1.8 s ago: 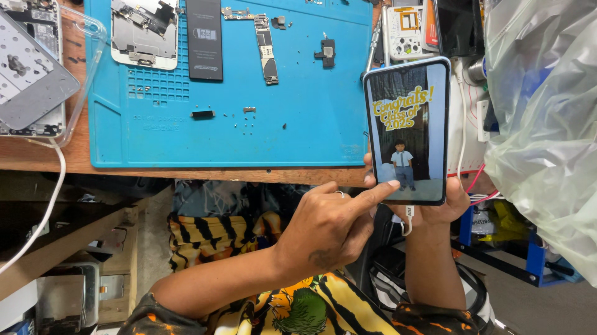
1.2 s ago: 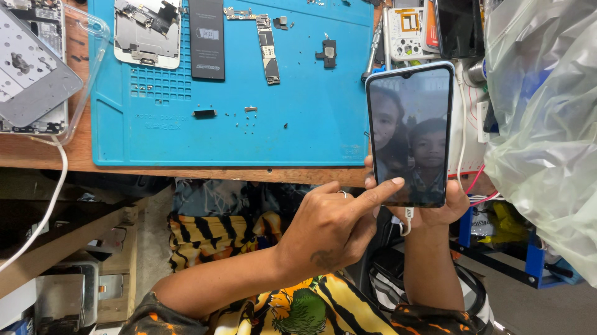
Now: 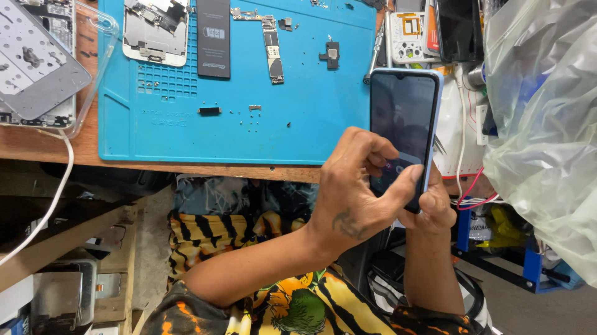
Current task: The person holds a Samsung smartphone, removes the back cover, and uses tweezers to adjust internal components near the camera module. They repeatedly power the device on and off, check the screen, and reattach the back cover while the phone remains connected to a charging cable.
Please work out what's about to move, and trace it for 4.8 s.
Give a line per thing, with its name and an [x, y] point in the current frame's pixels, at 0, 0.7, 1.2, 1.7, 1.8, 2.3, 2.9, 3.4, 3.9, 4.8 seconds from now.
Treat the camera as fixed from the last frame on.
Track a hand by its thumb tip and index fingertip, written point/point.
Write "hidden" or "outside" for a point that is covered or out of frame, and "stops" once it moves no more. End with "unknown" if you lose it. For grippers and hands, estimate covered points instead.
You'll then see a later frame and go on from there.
light blue Samsung smartphone: [404, 138] [419, 128] [431, 131] [426, 131] [425, 132] [421, 133] [421, 132] [419, 131] [414, 130] [411, 133]
left hand: [413, 171]/[392, 155] [437, 166]/[410, 163] [451, 175]/[416, 167] [450, 172]/[390, 82] [440, 167]/[392, 92] [436, 166]/[390, 93] [434, 164]/[387, 92] [439, 165]/[383, 86] [432, 161]/[382, 86] [407, 168]/[355, 98]
right hand: [429, 198]/[410, 162] [433, 163]/[413, 155] [431, 202]/[415, 154] [420, 209]/[419, 130] [418, 207]/[416, 132] [418, 207]/[414, 133] [420, 207]/[417, 131] [418, 204]/[419, 128] [412, 205]/[411, 132] [414, 195]/[412, 156]

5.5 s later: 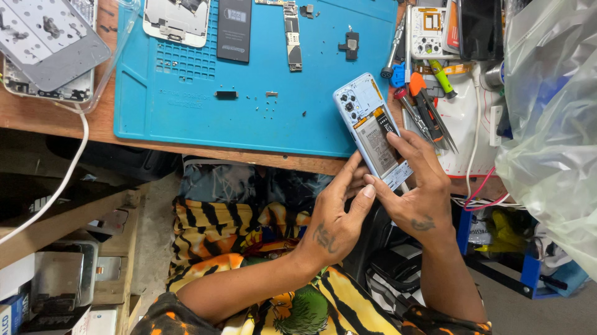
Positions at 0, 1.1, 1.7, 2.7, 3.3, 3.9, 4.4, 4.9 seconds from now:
light blue Samsung smartphone: [374, 135] [368, 131] [363, 128] [351, 116] stops
white charging cable: [406, 190] [392, 188] [383, 189] [366, 187] stops
left hand: [370, 187]/[364, 147] [335, 217]/[333, 178] [300, 226]/[305, 191] [41, 285]/[49, 258] outside outside [42, 263]/[44, 238] [40, 259]/[47, 236]
right hand: [369, 180]/[392, 133] [356, 173]/[401, 132] [350, 174]/[397, 131] [9, 97]/outside outside outside [6, 23]/outside outside

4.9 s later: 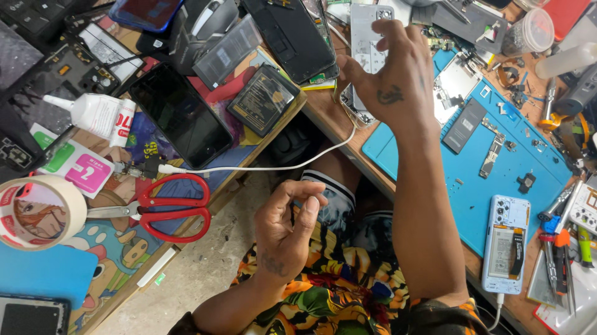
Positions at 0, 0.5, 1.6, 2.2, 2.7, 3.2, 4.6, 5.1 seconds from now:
light blue phone back cover with grey inner side: [370, 48] [370, 48] [370, 48] [370, 48] [370, 48] [370, 48] [409, 89] outside
left hand: [315, 199]/[322, 189] [323, 201]/[327, 189] [387, 251]/[386, 245] [387, 210]/[388, 204] [426, 225]/[429, 219] [362, 110]/[357, 88] [396, 119]/[393, 109] [515, 329]/[502, 332]
right hand: [340, 64]/[377, 29] [345, 64]/[362, 55] [471, 292]/[453, 270] [494, 312]/[487, 295] [558, 332]/[557, 331] [484, 288]/[498, 285] [462, 293]/[472, 287] outside/[538, 309]

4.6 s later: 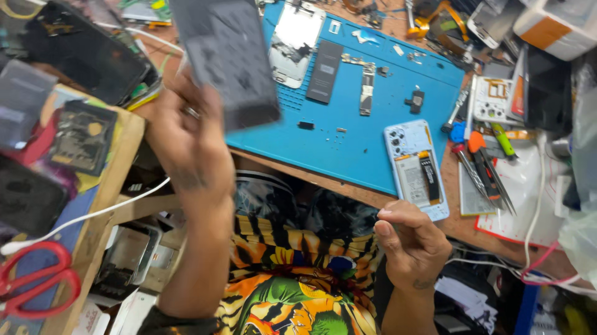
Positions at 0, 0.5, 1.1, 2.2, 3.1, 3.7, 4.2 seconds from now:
light blue phone back cover with grey inner side: [227, 54] [484, 231] [443, 173] [413, 171] [411, 173] [408, 174] [415, 176]
left hand: [209, 95]/[208, 84] [431, 236]/[426, 243] [408, 236]/[405, 243] [395, 195]/[397, 181] [402, 198]/[403, 158] [405, 243]/[403, 218] [419, 226]/[415, 202]
right hand: [379, 224]/[385, 215] [506, 282]/[456, 204] [422, 204]/[456, 173] [400, 199]/[420, 167] [431, 200]/[444, 174] [425, 201]/[444, 173] [433, 204]/[446, 177]

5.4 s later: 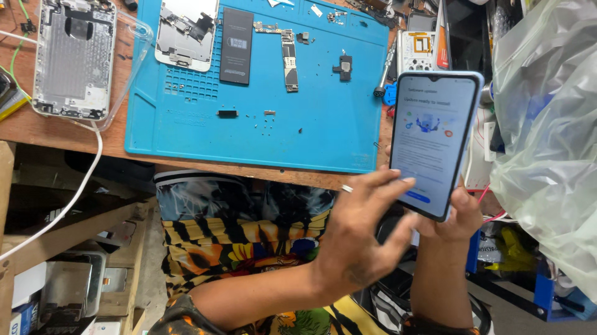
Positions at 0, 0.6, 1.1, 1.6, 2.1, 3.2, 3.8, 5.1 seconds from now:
light blue Samsung smartphone: [433, 145] [420, 139] [419, 151] [419, 147] [426, 148] [428, 138] [425, 139] [419, 141]
white charging cable: hidden [398, 225] [386, 224] [383, 221] [385, 220] [387, 222] [386, 220] [380, 209]
left hand: [411, 220]/[403, 177] [394, 192]/[390, 135] [384, 172]/[391, 142] [386, 169]/[388, 133] [390, 209]/[383, 135] [396, 199]/[379, 128] [385, 207]/[374, 131] [403, 207]/[372, 130]
right hand: [462, 190]/[428, 138] [451, 178]/[407, 151] [443, 172]/[406, 148] [452, 163]/[404, 148] [457, 166]/[406, 142] [460, 154]/[408, 130] [457, 154]/[405, 136] [451, 157]/[395, 138]

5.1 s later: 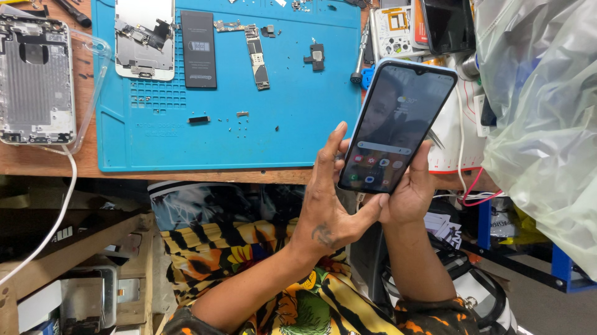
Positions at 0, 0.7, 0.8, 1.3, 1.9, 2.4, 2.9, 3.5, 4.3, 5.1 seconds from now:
light blue Samsung smartphone: [395, 127] [382, 143] [378, 146] [376, 153] [377, 150] [374, 162] stops
white charging cable: [360, 202] [354, 218] [354, 220] [357, 223] [359, 226] [358, 237] stops
left hand: [383, 198]/[341, 121] [356, 127]/[348, 97] [376, 113]/[368, 83] [385, 88]/[381, 89] [343, 109]/[350, 101] [344, 126]/[358, 118] [347, 123]/[360, 115] [349, 122]/[362, 114] [352, 123]/[364, 117] [345, 123]/[355, 118]
right hand: [432, 140]/[370, 126] [415, 153]/[379, 134] [414, 155]/[376, 133] [415, 159]/[368, 144] [416, 156]/[362, 135] [413, 151]/[361, 129] [416, 154]/[362, 132] [420, 155]/[359, 129] [422, 156]/[357, 131] [413, 156]/[353, 138]

